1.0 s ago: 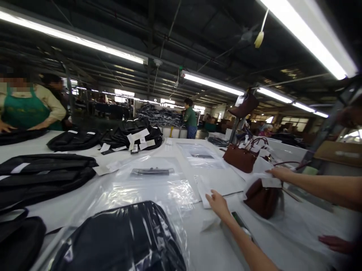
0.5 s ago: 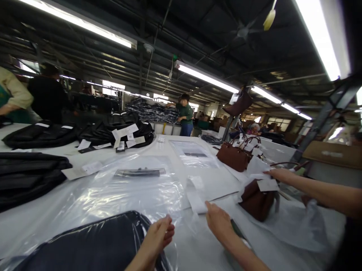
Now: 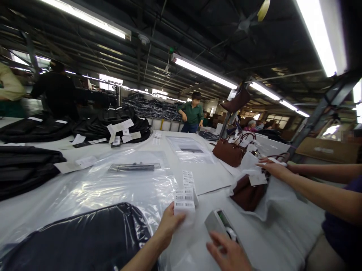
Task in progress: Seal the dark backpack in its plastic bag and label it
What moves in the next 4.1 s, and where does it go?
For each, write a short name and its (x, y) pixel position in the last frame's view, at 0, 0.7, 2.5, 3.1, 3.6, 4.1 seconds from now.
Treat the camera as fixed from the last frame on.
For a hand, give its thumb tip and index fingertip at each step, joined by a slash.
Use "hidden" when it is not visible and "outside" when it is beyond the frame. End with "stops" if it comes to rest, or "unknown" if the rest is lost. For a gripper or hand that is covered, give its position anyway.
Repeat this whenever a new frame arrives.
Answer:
strip of barcode labels: (186, 196) (191, 200) (184, 199) (178, 199) stops
small white barcode sticker: hidden (198, 212) (211, 200) (78, 258) (81, 263) (77, 266)
left hand: (188, 216)/(184, 203) (192, 219)/(189, 206) (182, 220)/(184, 204) outside outside outside/(78, 270)
right hand: (207, 236)/(207, 226) (201, 216)/(201, 204) (210, 204)/(209, 201) (80, 255)/(82, 259) (89, 255)/(85, 263) (90, 256)/(87, 264)

